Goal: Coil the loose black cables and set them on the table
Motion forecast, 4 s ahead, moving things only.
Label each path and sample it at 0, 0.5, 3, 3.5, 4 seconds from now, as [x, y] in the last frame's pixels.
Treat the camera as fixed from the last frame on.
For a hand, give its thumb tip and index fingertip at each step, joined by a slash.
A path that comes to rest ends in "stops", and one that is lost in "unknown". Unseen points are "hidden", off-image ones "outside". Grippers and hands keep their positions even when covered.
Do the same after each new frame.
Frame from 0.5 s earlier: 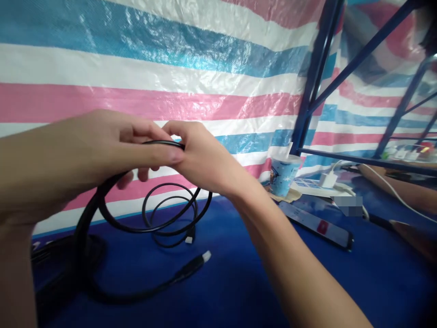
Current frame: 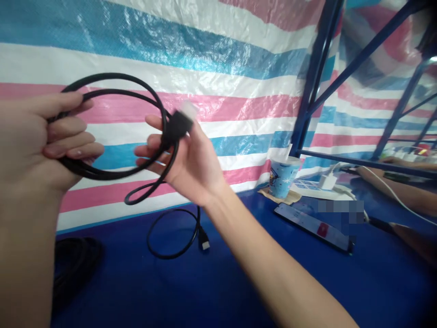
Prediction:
black HDMI cable: [119, 137] [141, 174] [137, 189] [138, 195] [127, 193]
right hand: [181, 104]/[152, 119] [161, 151]/[154, 151] unknown

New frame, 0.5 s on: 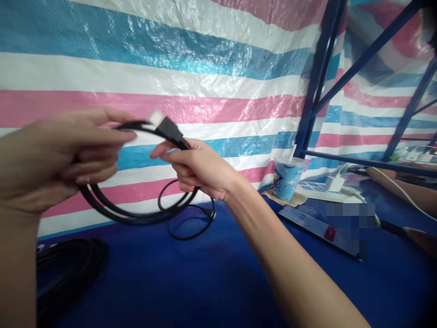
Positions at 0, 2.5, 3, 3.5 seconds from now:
black HDMI cable: [143, 178] [139, 193] [140, 198] [129, 197]

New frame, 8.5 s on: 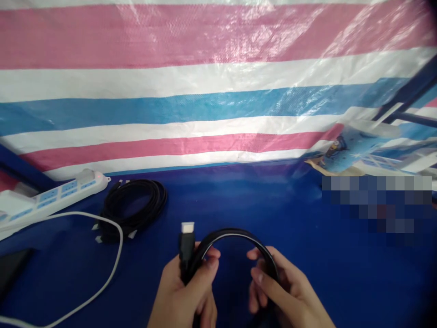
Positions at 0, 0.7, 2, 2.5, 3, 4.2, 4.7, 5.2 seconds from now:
black HDMI cable: [231, 264] [225, 206] [222, 197] [222, 196] [220, 190] stops
black HDMI cable: [133, 208] [133, 208] [127, 205] [96, 192] [187, 178] [260, 196] [263, 236] [261, 221]
left hand: [217, 247]/[219, 253] [215, 189]/[214, 191] [160, 196]/[142, 194] [117, 187]/[114, 189] unknown
right hand: [249, 263]/[244, 257] [242, 203]/[238, 203] [244, 199]/[237, 200] [246, 198]/[237, 199] [239, 226]/[222, 201] [323, 158]/[322, 168] [280, 176]/[278, 169] [235, 280]/[215, 247]

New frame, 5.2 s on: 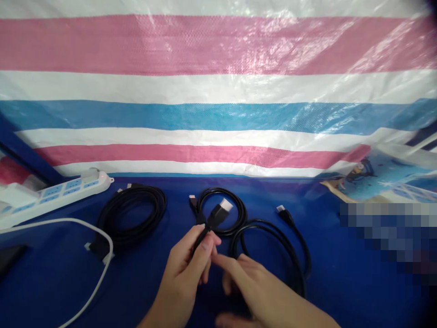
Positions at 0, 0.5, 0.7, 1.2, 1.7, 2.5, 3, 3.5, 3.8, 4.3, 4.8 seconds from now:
black HDMI cable: [221, 210] [221, 210] [221, 210] [221, 210] [246, 205] [261, 189] stops
black HDMI cable: [266, 251] [270, 238] [252, 243] [251, 260] [245, 272] [225, 272] [241, 277] [257, 272] [250, 263] [245, 262] [254, 260]
left hand: [210, 234]/[214, 249] [225, 243]/[216, 270] [233, 267]/[223, 296] [223, 264]/[218, 259] [240, 203]/[243, 195] [232, 273]/[237, 268] [188, 234]/[197, 224] [223, 297]/[233, 266] [206, 258]/[217, 248] [206, 240]/[194, 263] [225, 279]/[229, 255]
right hand: [229, 326]/[209, 275] [265, 267]/[252, 269] [279, 260]/[262, 265] [228, 302]/[213, 270] [225, 303]/[221, 301] [249, 290]/[236, 293] [272, 240]/[261, 238] [285, 233]/[277, 227] [288, 225]/[280, 221] [286, 217]/[280, 214] [273, 233]/[261, 236]

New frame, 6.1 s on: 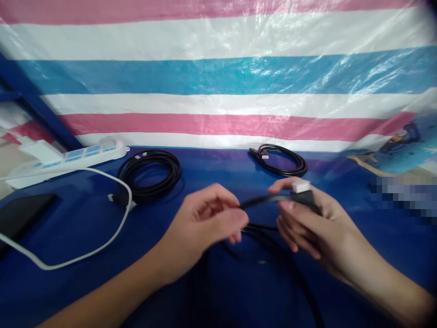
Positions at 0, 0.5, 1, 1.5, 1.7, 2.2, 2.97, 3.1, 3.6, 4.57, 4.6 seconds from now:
black HDMI cable: [263, 232] [270, 245] [291, 261] [266, 267] [285, 264] [258, 246] [261, 242] [238, 249] [271, 258] [250, 259] [250, 258]
left hand: [247, 210]/[238, 213] [284, 242]/[281, 245] [314, 276]/[314, 238] [270, 238]/[261, 258] outside/[248, 268] [239, 200]/[237, 180] [239, 201]/[195, 245] [228, 192]/[189, 237] [259, 234]/[240, 252] [234, 187]/[230, 215] [228, 184]/[220, 213]
right hand: [278, 204]/[268, 198] [263, 242]/[282, 160] [265, 246]/[288, 159] [266, 254]/[252, 247] [296, 259]/[255, 216] [274, 200]/[256, 218] [274, 257]/[266, 258] [268, 238]/[262, 256] [277, 235]/[268, 249] [256, 212]/[246, 226] [254, 215]/[242, 229]

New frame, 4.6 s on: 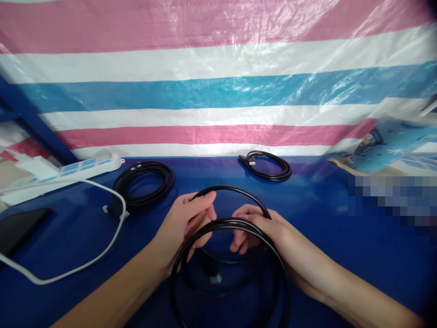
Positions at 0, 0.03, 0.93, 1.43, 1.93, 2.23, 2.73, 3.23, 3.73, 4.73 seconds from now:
black HDMI cable: [230, 255] [229, 255] [232, 251] [237, 236] [263, 221] [248, 212] [228, 237] [236, 249] [240, 221] [251, 254]
left hand: [215, 191]/[211, 217] [209, 189]/[202, 216] [222, 206]/[214, 218] [208, 189]/[216, 192] [223, 200]/[228, 191] [216, 212]/[213, 208] [159, 168]/[158, 173] [204, 186]/[217, 190] [206, 187]/[219, 182] [243, 265]/[242, 260]
right hand: [237, 214]/[229, 227] [235, 216]/[226, 230] [237, 262]/[226, 241] [236, 213]/[234, 204] [267, 181]/[272, 181] [269, 183]/[274, 182] [240, 220]/[243, 219] [245, 225]/[244, 219] [249, 200]/[259, 207] [245, 218]/[247, 251]

